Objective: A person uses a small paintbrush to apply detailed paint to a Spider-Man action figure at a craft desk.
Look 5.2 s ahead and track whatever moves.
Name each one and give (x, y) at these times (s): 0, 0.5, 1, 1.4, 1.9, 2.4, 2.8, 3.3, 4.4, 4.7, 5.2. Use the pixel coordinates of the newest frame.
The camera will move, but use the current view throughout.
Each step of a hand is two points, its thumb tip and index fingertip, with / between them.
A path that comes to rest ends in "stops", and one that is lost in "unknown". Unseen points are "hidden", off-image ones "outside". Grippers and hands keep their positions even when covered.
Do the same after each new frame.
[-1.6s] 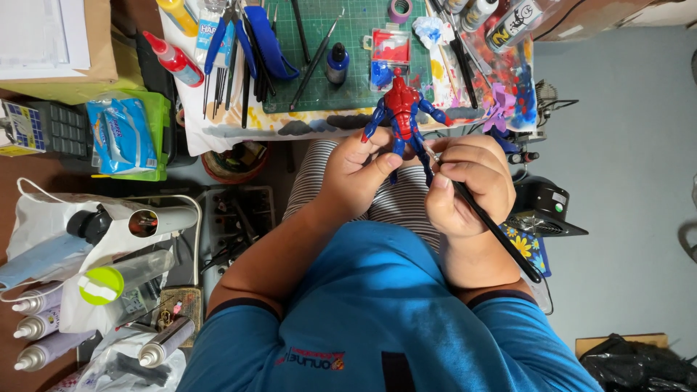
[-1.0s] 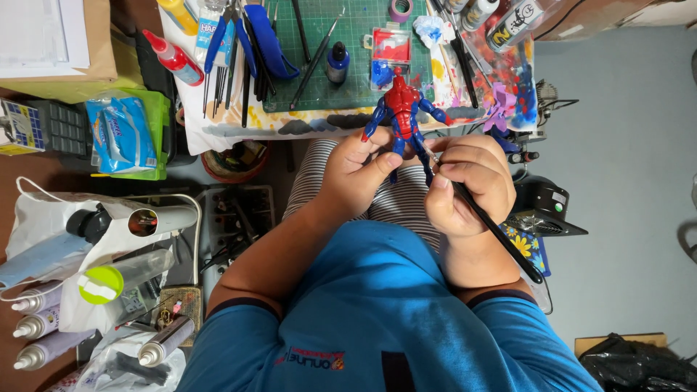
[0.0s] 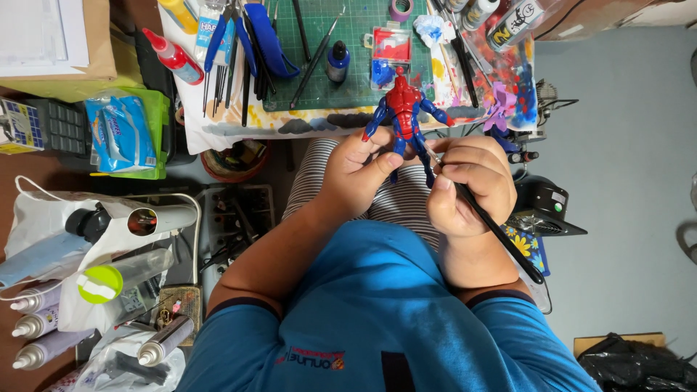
black-handled paintbrush: (484, 215) (483, 215) (483, 215) (483, 215) (475, 212) (468, 206) stops
right hand: (440, 170)/(446, 171) (439, 174)/(446, 173) (439, 172)/(446, 172) (440, 174)/(444, 172) (436, 181)/(443, 175) (427, 175)/(437, 170) stops

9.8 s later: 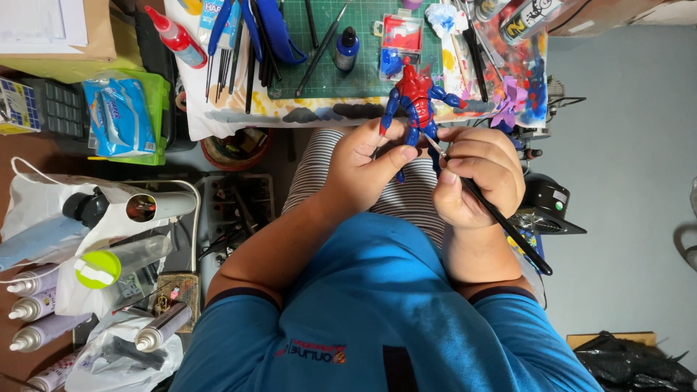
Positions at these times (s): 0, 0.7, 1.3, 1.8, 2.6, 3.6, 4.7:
red and blue Spider-Man action figure: (419, 111) (418, 110) (419, 111) (416, 107) (361, 77) (378, 82) (420, 109)
black-handled paintbrush: (487, 204) (485, 204) (485, 202) (501, 200) (476, 57) (519, 117) (500, 221)
left hand: (415, 148)/(420, 138) (415, 148)/(420, 138) (414, 149)/(421, 140) (409, 141)/(414, 134) (363, 109)/(367, 100) (376, 116)/(382, 108) (413, 150)/(412, 136)
right hand: (446, 167)/(450, 163) (442, 166)/(447, 162) (443, 166)/(448, 162) (455, 168)/(458, 163) (452, 49)/(453, 48) (491, 97)/(486, 88) (456, 187)/(462, 180)

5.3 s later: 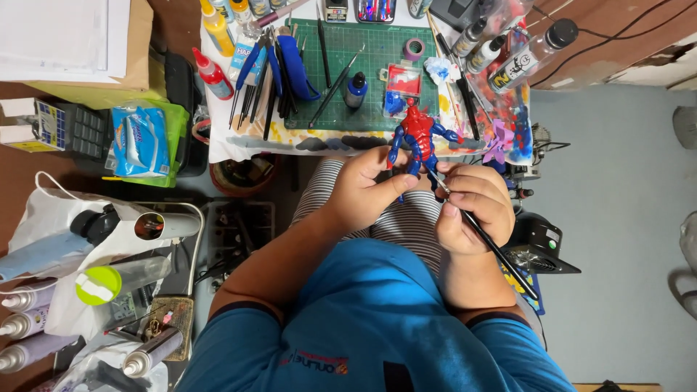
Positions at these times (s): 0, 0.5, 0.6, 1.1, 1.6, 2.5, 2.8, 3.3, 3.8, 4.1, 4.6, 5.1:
black-handled paintbrush: (482, 234) (500, 236) (500, 236) (505, 237) (500, 240) (498, 231) (495, 227) (494, 223) (490, 222) stops
left hand: (413, 176)/(412, 163) (414, 176)/(417, 162) (415, 176)/(419, 163) (422, 179)/(427, 162) (417, 180)/(422, 164) (420, 179)/(415, 167) (419, 179)/(415, 173) (418, 176)/(414, 173) (418, 173)/(411, 171) stops
right hand: (445, 204)/(453, 201) (457, 202)/(461, 199) (459, 200)/(463, 198) (463, 199)/(467, 200) (456, 203)/(460, 202) (460, 200)/(464, 198) (456, 195)/(461, 192) (454, 192)/(460, 187) (451, 191)/(456, 186) stops

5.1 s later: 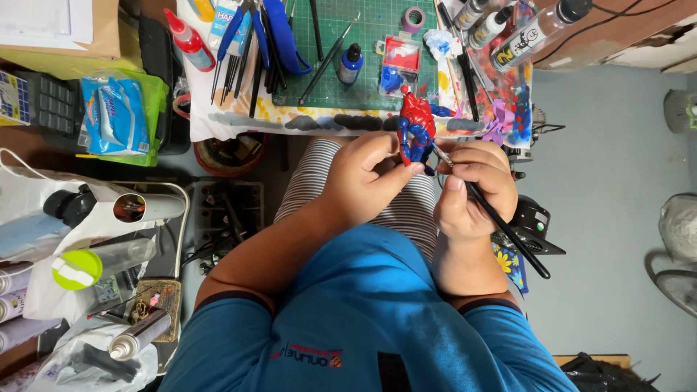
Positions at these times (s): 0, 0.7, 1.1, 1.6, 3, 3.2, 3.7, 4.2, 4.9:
black-handled paintbrush: (490, 211) (490, 212) (487, 211) (493, 211) (502, 223) stops
left hand: (417, 161)/(407, 158) (417, 161)/(409, 158) (416, 161)/(409, 158) (416, 160)/(407, 157) (412, 156)/(410, 145) stops
right hand: (453, 176)/(457, 170) (450, 176)/(453, 172) (448, 176)/(452, 171) (451, 176)/(454, 170) (461, 188)/(463, 183) (461, 185)/(463, 180) (455, 181)/(457, 178) stops

